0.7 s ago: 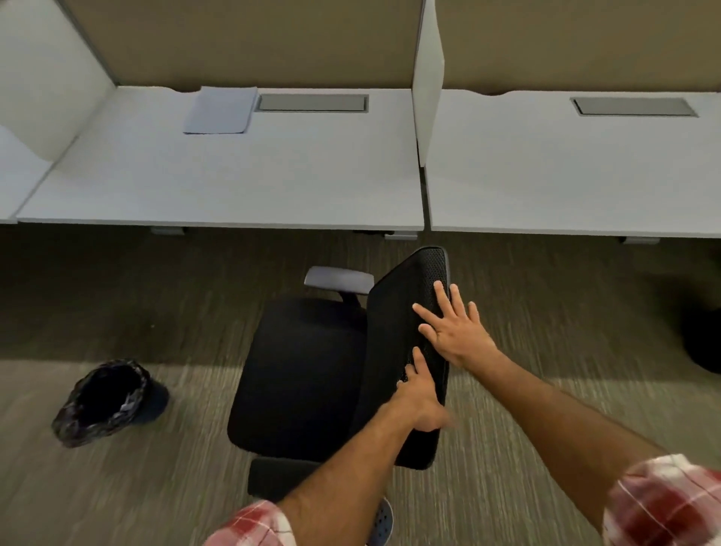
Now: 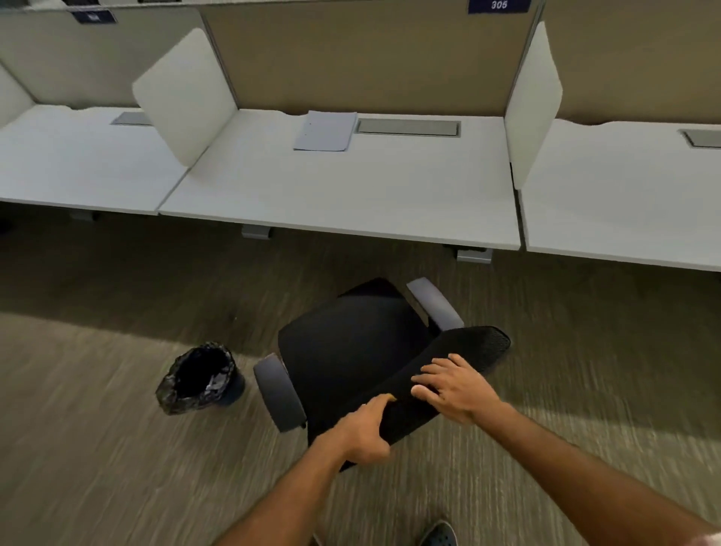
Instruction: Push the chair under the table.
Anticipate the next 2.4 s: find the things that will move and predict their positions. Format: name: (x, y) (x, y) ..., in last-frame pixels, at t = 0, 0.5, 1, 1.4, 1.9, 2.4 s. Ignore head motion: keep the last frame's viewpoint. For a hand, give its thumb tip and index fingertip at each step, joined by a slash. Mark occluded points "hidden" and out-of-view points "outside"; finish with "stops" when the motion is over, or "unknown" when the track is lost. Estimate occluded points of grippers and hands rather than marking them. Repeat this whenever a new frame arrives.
black office chair: (372, 362) (313, 362) (303, 307) (312, 252) (314, 220) (317, 212)
left hand: (389, 456)/(396, 399) (286, 399)/(280, 386) (272, 324)/(264, 330) (278, 259)/(274, 262) (287, 209)/(282, 219) (294, 201)/(288, 213)
right hand: (416, 385)/(415, 378) (366, 388)/(386, 384) (341, 328)/(363, 339) (338, 264)/(357, 274) (338, 214)/(356, 231) (345, 202)/(363, 218)

